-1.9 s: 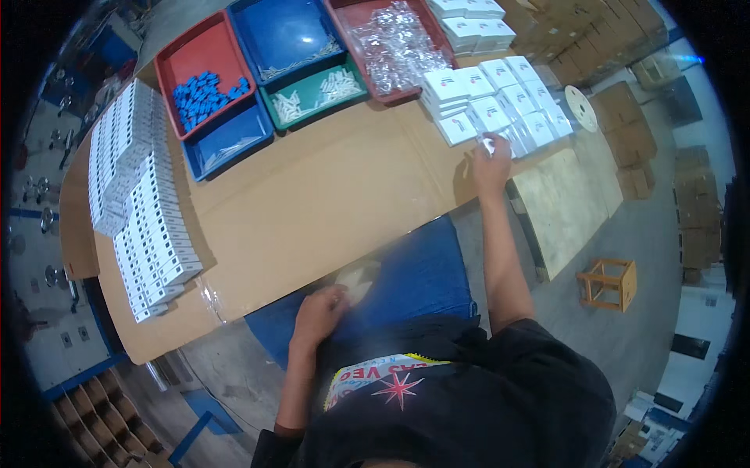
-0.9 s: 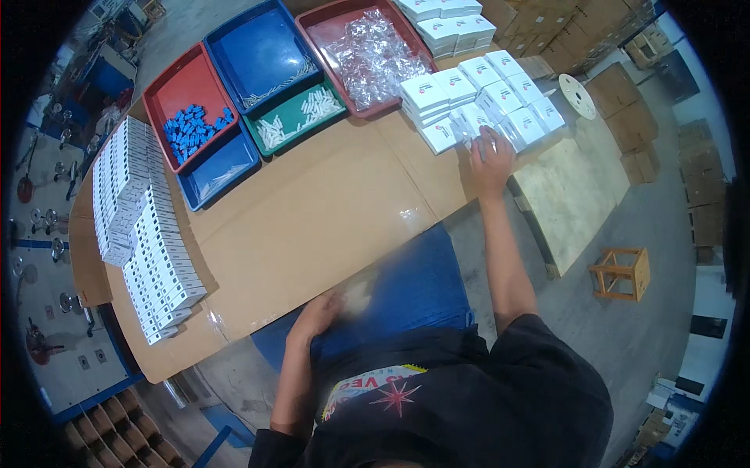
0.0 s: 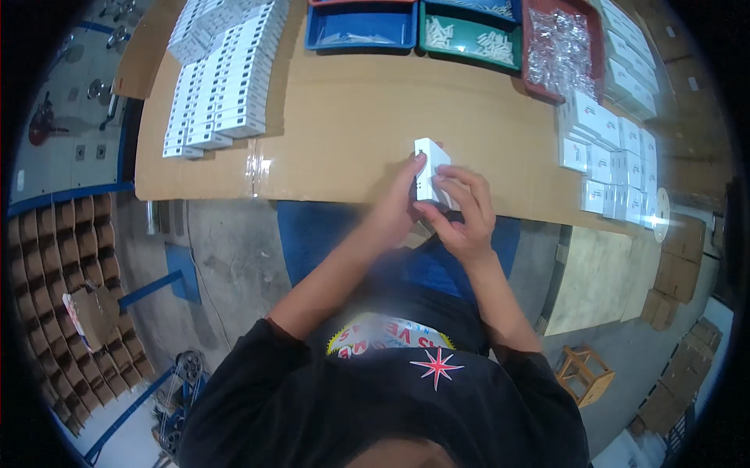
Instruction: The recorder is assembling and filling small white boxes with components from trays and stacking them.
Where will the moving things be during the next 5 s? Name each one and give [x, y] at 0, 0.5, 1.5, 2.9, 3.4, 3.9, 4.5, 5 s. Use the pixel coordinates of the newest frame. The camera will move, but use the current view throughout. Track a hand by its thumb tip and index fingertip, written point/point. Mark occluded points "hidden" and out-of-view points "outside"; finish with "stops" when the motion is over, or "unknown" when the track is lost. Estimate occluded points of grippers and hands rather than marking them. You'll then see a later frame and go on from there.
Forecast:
white plastic box base: [427, 173] [420, 184] [425, 220] [402, 142] [406, 135] stops
white square box lid: [439, 168] [430, 181] [433, 218] [478, 137] stops
left hand: [415, 153]/[442, 148] [415, 164]/[441, 166] [428, 178]/[448, 186] [398, 143]/[384, 120] [409, 166]/[389, 116] [424, 184]/[436, 205] [457, 263]/[451, 282] [458, 247]/[453, 263]
right hand: [420, 207]/[436, 183] [412, 217]/[422, 189] [416, 225]/[416, 202] [453, 150]/[475, 150] [464, 157]/[476, 155] [539, 93]/[542, 95] [533, 77]/[540, 84] [537, 79]/[540, 83]

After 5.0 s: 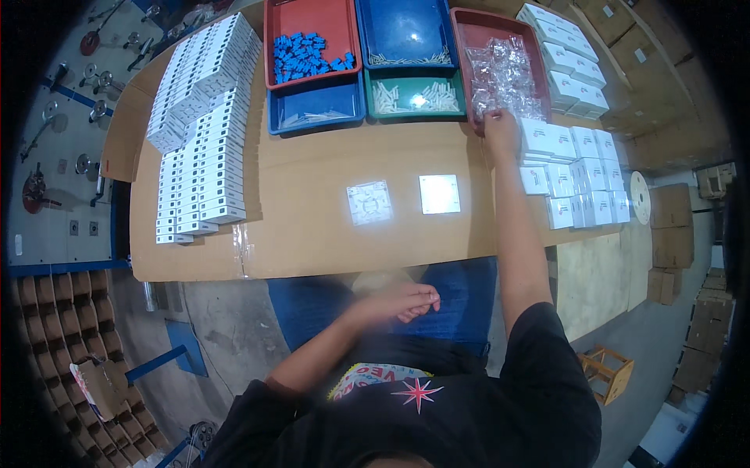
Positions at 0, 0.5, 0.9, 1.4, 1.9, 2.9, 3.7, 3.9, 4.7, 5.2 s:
small clear plastic bag: [487, 110] [479, 136] [419, 226] [400, 240] [397, 240] [394, 243] [387, 235] stops
left hand: [435, 295]/[435, 310] [432, 283]/[435, 290] [406, 239]/[409, 231] [394, 238]/[394, 236] [394, 241]/[390, 235] [387, 238]/[396, 238] [374, 227]/[386, 223] [381, 231]/[384, 223] [389, 240]/[392, 233] [387, 238]/[389, 227]
right hand: [486, 115]/[491, 117] [481, 141]/[482, 144] [421, 233]/[424, 233] [407, 233]/[403, 230] [402, 232]/[401, 233] [400, 250]/[397, 245] [397, 237]/[394, 227] [400, 233]/[396, 223] [395, 238]/[394, 228] [399, 238]/[402, 232]

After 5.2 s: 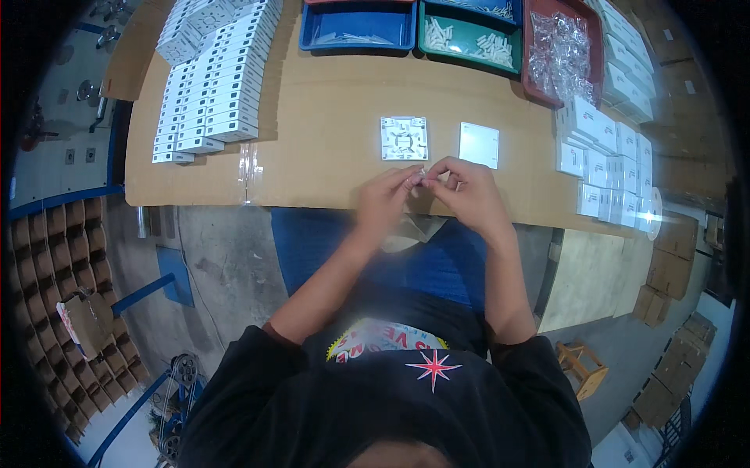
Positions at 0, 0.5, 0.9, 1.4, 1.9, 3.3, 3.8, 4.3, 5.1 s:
white wall plug: hidden hidden hidden hidden hidden hidden [473, 72] [423, 169] [414, 173]
left hand: [416, 180]/[419, 169] [422, 182]/[422, 153] [416, 191]/[420, 178] [410, 173]/[415, 157] [393, 166]/[411, 165] [393, 178]/[406, 170] [396, 176]/[406, 166] [399, 169]/[411, 164] [401, 171]/[414, 163]
right hand: [431, 183]/[435, 176] [434, 182]/[429, 165] [433, 184]/[429, 172] [436, 186]/[433, 177] [432, 184]/[427, 173] [478, 41]/[480, 40] [473, 74]/[473, 73] [434, 167]/[430, 163] [421, 175]/[423, 168]

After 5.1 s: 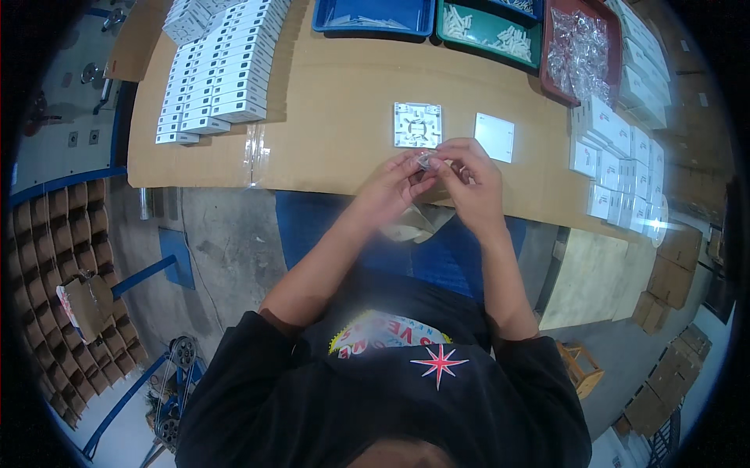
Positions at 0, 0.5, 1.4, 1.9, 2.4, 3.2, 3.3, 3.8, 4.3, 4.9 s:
white wall plug: hidden hidden hidden hidden [465, 21] [477, 87] [467, 110] [438, 155] [422, 157] hidden
right hand: [435, 164]/[437, 157] [435, 178]/[437, 167] [462, 128]/[468, 125] [491, 32]/[492, 30] [471, 23]/[470, 19] [480, 97]/[485, 93] [474, 119]/[477, 114] [450, 163]/[451, 152] [430, 163]/[435, 154] [432, 163]/[441, 157]

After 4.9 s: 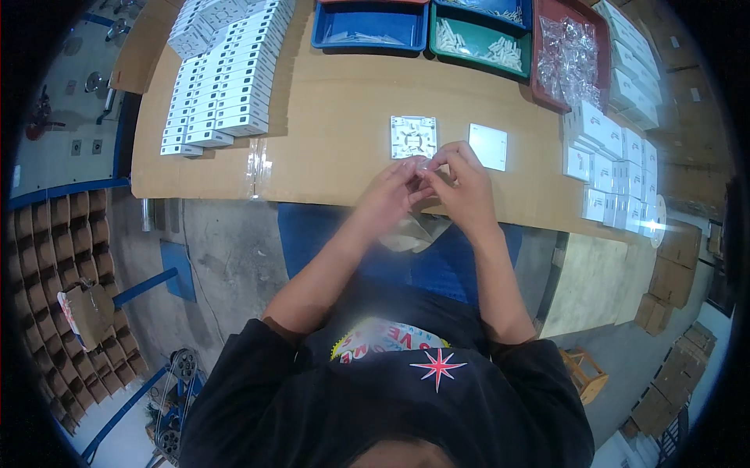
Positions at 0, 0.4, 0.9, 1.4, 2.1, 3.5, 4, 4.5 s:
left hand: [406, 162]/[422, 160] [401, 162]/[415, 160] [400, 171]/[413, 166] [400, 178]/[410, 172] [403, 171]/[415, 165] [407, 166]/[416, 159] stops
right hand: [426, 173]/[435, 166] [474, 99]/[478, 98] outside outside outside [436, 166]/[436, 161] [431, 167]/[431, 159] [436, 158]/[438, 152]

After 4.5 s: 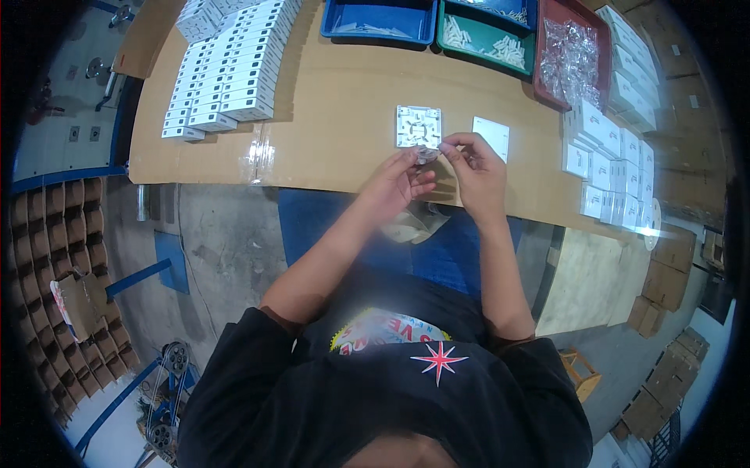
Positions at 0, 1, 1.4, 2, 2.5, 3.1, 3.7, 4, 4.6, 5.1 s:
thin clear splice sleeve: hidden hidden hidden hidden hidden [408, 36] [445, 117] [450, 140] [431, 146] [423, 150]
right hand: [444, 147]/[445, 142] [424, 159]/[430, 152] [428, 163]/[434, 156] [431, 80]/[434, 77] [410, 36]/[409, 34] [418, 38]/[416, 37] [457, 121]/[456, 118] [463, 144]/[463, 139] [445, 154]/[442, 142] [425, 154]/[426, 143]

